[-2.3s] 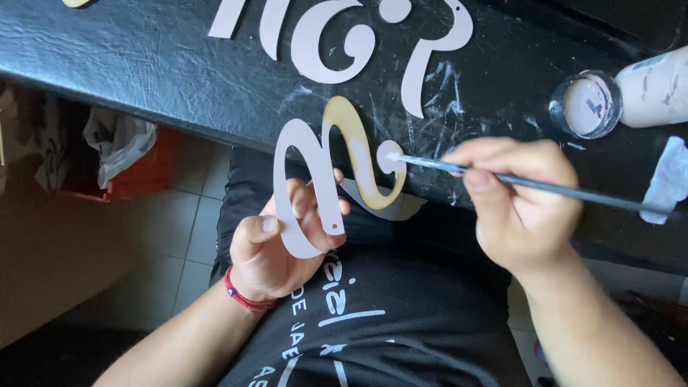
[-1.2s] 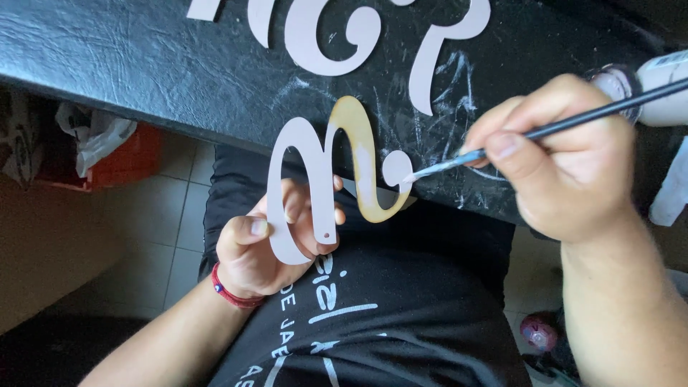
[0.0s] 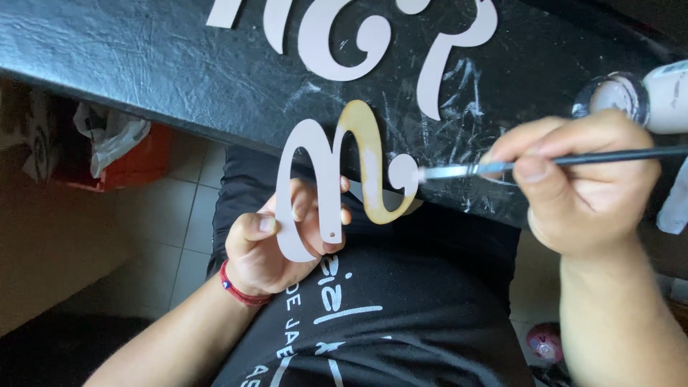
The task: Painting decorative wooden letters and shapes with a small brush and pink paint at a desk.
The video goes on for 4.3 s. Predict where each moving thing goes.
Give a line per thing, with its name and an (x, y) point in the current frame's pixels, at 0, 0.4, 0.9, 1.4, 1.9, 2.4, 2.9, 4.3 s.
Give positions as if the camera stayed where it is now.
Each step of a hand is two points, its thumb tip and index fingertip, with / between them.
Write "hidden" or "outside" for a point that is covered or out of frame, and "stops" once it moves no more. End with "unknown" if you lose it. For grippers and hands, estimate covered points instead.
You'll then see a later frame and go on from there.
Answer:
wooden script letter M: (331, 178) (331, 180) (331, 179) (331, 185) (339, 193) (347, 192) (355, 190) (380, 269)
small black-handled paintbrush: (570, 160) (561, 146) (547, 152) outside outside outside outside (634, 346)
left hand: (273, 225)/(297, 219) (274, 226)/(295, 219) (273, 226)/(295, 220) (271, 229)/(323, 186) (284, 231)/(319, 217) unknown
right hand: (525, 161)/(536, 152) (508, 148)/(521, 141) (479, 153)/(498, 147) outside outside outside outside (583, 328)/(608, 305)

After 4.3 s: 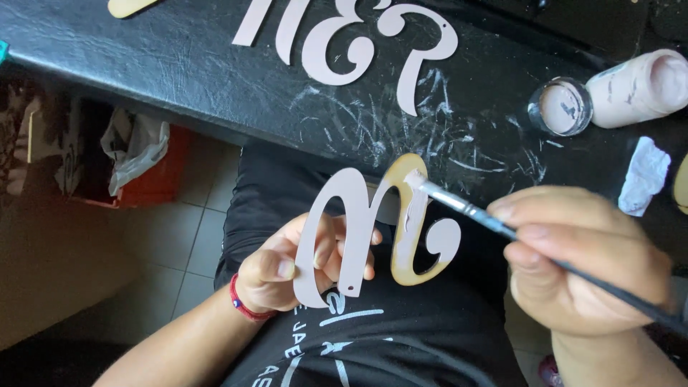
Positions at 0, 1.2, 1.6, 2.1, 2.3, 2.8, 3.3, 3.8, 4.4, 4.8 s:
wooden script letter M: (363, 231) outside outside outside outside outside outside outside outside outside
small black-handled paintbrush: (559, 259) outside outside outside outside outside hidden outside outside outside
left hand: (293, 268)/(315, 262) outside outside outside outside outside outside outside outside outside
right hand: (521, 251)/(539, 232) outside outside outside outside unknown

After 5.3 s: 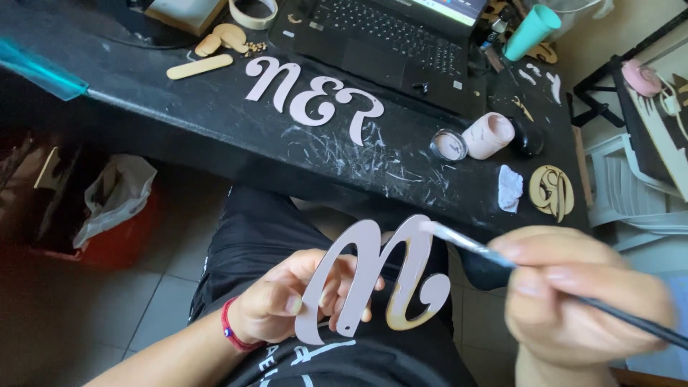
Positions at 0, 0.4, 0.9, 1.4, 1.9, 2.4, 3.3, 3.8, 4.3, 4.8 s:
wooden script letter M: (367, 276) (367, 275) (364, 277) (362, 276) (361, 274) (360, 277) (357, 283) stops
small black-handled paintbrush: (559, 289) (519, 313) (556, 296) (550, 322) (532, 347) (547, 336) (573, 326) (558, 332) (580, 295) (587, 240)
left hand: (305, 302)/(332, 305) (304, 302)/(337, 304) (301, 303)/(328, 302) (298, 302)/(332, 304) (297, 304)/(324, 301) (293, 305)/(319, 304) (279, 299)/(304, 302) stops
right hand: (531, 275)/(567, 275) (488, 286)/(525, 293) (533, 277)/(575, 287) (534, 292)/(540, 289) (508, 326)/(533, 322) (495, 316)/(523, 311) (546, 319)/(520, 293) (514, 340)/(535, 324) (551, 309)/(564, 291) (568, 247)/(591, 239)

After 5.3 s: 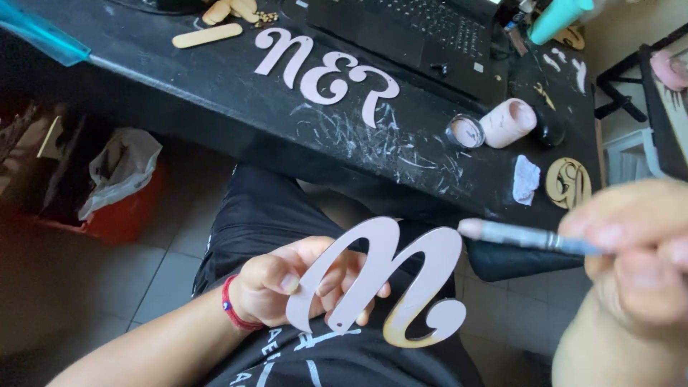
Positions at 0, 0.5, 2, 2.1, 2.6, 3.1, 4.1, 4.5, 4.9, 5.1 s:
wooden script letter M: (372, 277) (374, 273) (374, 252) (371, 256) (372, 252) (371, 249) (367, 242) (372, 242) (369, 238) (365, 234)
small black-handled paintbrush: (634, 255) (587, 284) (539, 370) (570, 367) (551, 384) outside outside (477, 382) (478, 377) (465, 386)
left hand: (294, 286)/(319, 292) (297, 287)/(322, 290) (300, 276)/(322, 280) (299, 276)/(323, 279) (298, 277)/(322, 279) (300, 272)/(325, 273) (298, 268)/(325, 268) (300, 265)/(325, 267) (298, 261)/(321, 260) (297, 260)/(318, 258)
right hand: (626, 255)/(641, 257) (566, 272)/(590, 276) (518, 362)/(545, 354) (545, 350)/(577, 353) (511, 382)/(530, 365) outside/(453, 353) outside/(450, 360) outside/(453, 348) (454, 374)/(468, 348) (442, 382)/(460, 365)

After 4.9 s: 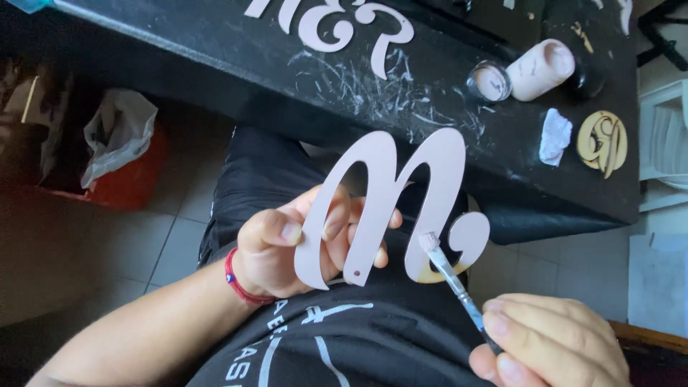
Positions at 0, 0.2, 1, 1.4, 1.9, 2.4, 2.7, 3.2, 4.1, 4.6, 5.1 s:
small black-handled paintbrush: (503, 357) (487, 364) (569, 333) (557, 320) (557, 332) (577, 329) (569, 318) (613, 311) (512, 347) (615, 291) (650, 276)
right hand: (475, 352)/(493, 326) (461, 358)/(482, 342) (575, 331)/(584, 326) (555, 310)/(575, 312) (558, 314)/(570, 322) (571, 318)/(584, 322) (547, 300)/(579, 302) (611, 301)/(627, 293) (478, 338)/(496, 336) (604, 287)/(628, 289) (644, 277)/(610, 264)

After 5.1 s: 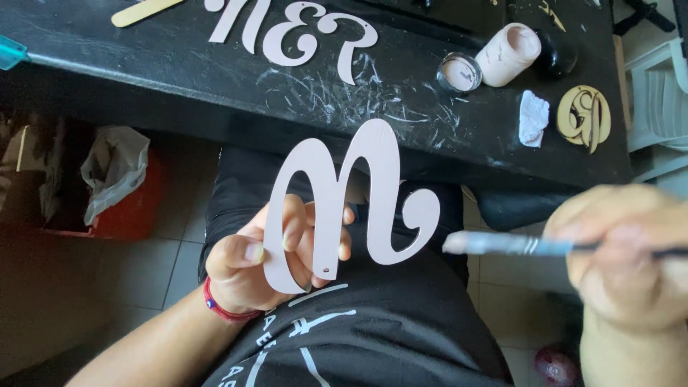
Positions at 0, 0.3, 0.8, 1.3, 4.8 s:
small black-handled paintbrush: (613, 250) (613, 220) (625, 193) (604, 224) hidden
left hand: (260, 253)/(290, 242) (261, 255)/(289, 244) (256, 252)/(285, 243) (255, 251)/(284, 243) (261, 220)/(319, 197)
right hand: (605, 252)/(576, 242) (605, 224)/(612, 212) (619, 194)/(625, 191) (594, 224)/(600, 205) unknown

